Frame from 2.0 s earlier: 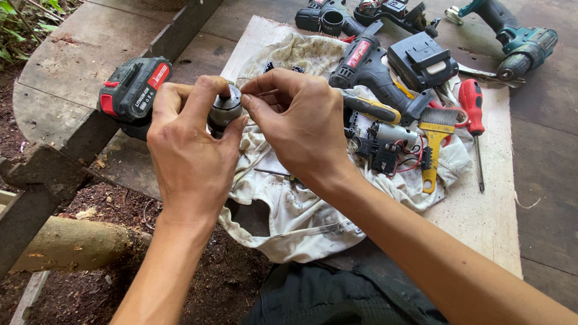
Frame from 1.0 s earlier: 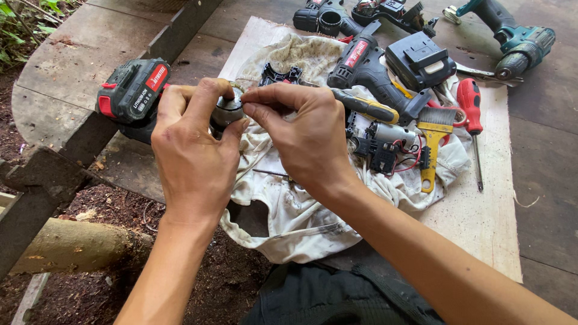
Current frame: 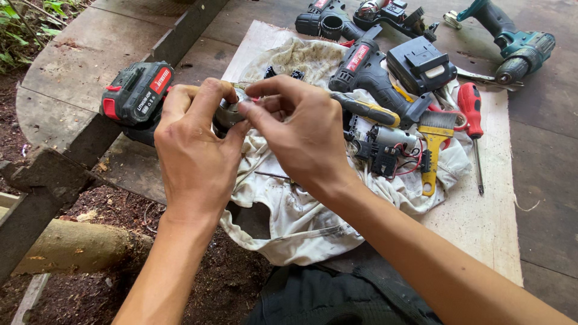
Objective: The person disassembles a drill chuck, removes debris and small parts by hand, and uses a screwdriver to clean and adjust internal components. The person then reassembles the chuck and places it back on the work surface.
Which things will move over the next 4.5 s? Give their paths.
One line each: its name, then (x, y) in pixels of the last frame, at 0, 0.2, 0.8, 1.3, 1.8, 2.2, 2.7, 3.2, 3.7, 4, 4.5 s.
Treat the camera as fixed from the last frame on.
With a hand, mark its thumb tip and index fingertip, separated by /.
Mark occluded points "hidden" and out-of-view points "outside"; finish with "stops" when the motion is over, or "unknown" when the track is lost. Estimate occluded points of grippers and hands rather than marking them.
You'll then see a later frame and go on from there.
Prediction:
drill chuck with gearbox: (230, 110) (233, 109) (233, 108) (235, 108) (221, 106) (225, 105) (237, 111) (241, 113) (251, 117) (259, 119) (254, 116)
small black and yellow screwdriver: (290, 179) (290, 179) (290, 179) (290, 179) (292, 181) (298, 117) (294, 117) (303, 120) (309, 109) (307, 107) (311, 112)
left hand: (243, 118)/(230, 96) (246, 119)/(233, 94) (248, 121)/(234, 89) (249, 121)/(237, 91) (238, 112)/(226, 94) (242, 113)/(226, 89) (251, 121)/(236, 93) (255, 123)/(241, 93) (262, 129)/(252, 100) (266, 136)/(258, 102) (263, 132)/(254, 98)
right hand: (247, 108)/(248, 99) (252, 106)/(253, 94) (252, 98)/(259, 101) (257, 91)/(259, 95) (286, 184)/(300, 165) (286, 120)/(284, 102) (287, 125)/(284, 104) (296, 127)/(291, 107) (310, 115)/(294, 100) (302, 115)/(284, 95) (306, 120)/(289, 98)

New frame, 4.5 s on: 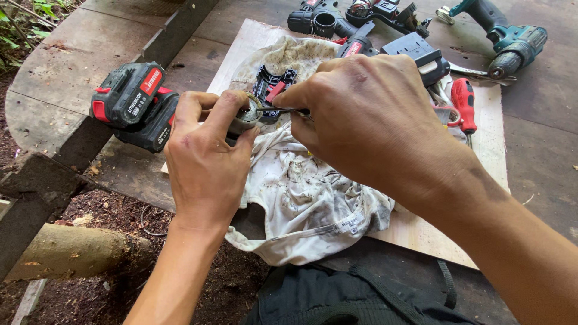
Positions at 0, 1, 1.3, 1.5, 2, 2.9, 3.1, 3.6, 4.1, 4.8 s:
drill chuck with gearbox: (245, 116) (238, 117) (239, 117) (239, 118) (239, 117) (229, 112) (234, 115) (222, 110) (202, 104) (254, 104)
small black and yellow screwdriver: (299, 111) (304, 106) (300, 100) (299, 105) (288, 101) (298, 101) (301, 105) (287, 133) (275, 166) (309, 173)
left hand: (255, 132)/(244, 98) (253, 118)/(208, 82) (256, 122)/(206, 88) (254, 121)/(206, 89) (254, 122)/(206, 87) (249, 118)/(196, 85) (253, 119)/(203, 93) (238, 112)/(190, 78) (220, 115)/(190, 87) (258, 126)/(261, 88)
right hand: (297, 119)/(279, 97) (306, 114)/(282, 102) (299, 109)/(276, 91) (296, 114)/(276, 95) (286, 112)/(267, 90) (289, 106)/(275, 85) (294, 111)/(277, 91) (288, 145)/(288, 118) (283, 160)/(282, 138) (268, 191)/(265, 156)

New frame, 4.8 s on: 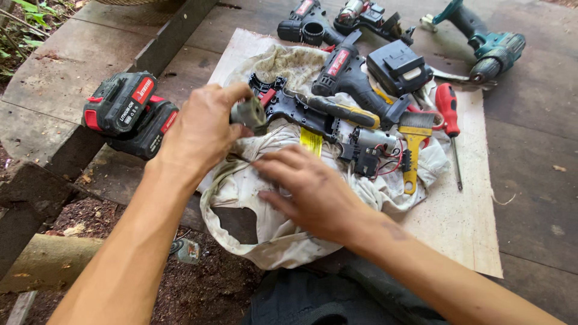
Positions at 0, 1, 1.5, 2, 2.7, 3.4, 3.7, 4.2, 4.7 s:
drill chuck with gearbox: (244, 112) (222, 96) (216, 109) (216, 109) (216, 109) (216, 109) (216, 109) (220, 100) (212, 95)
left hand: (248, 133)/(250, 96) (231, 113)/(210, 96) (229, 190)/(207, 146) (207, 177)/(202, 169) (211, 174)/(216, 167) (215, 177)/(212, 175) (179, 189)/(190, 151) (231, 119)/(200, 103) (224, 112)/(194, 93)
right hand: (259, 196)/(255, 162) (223, 176)/(223, 174) (235, 153)/(225, 141) (226, 167)/(217, 142) (234, 168)/(225, 159) (236, 169)/(244, 162) (288, 134)/(277, 126) (370, 141)/(382, 130) (365, 142)/(388, 144)

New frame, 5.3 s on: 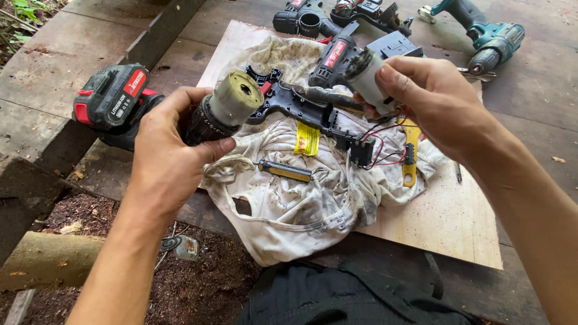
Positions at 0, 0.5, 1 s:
drill chuck with gearbox: (223, 110) (241, 119) (243, 126)
silver motor with wired trigger switch: (372, 81) (331, 93) (332, 106)
left hand: (234, 147)/(222, 104) (254, 138)/(247, 117) (261, 152)/(245, 104)
right hand: (378, 76)/(361, 90) (330, 115)/(321, 91) (321, 134)/(319, 83)

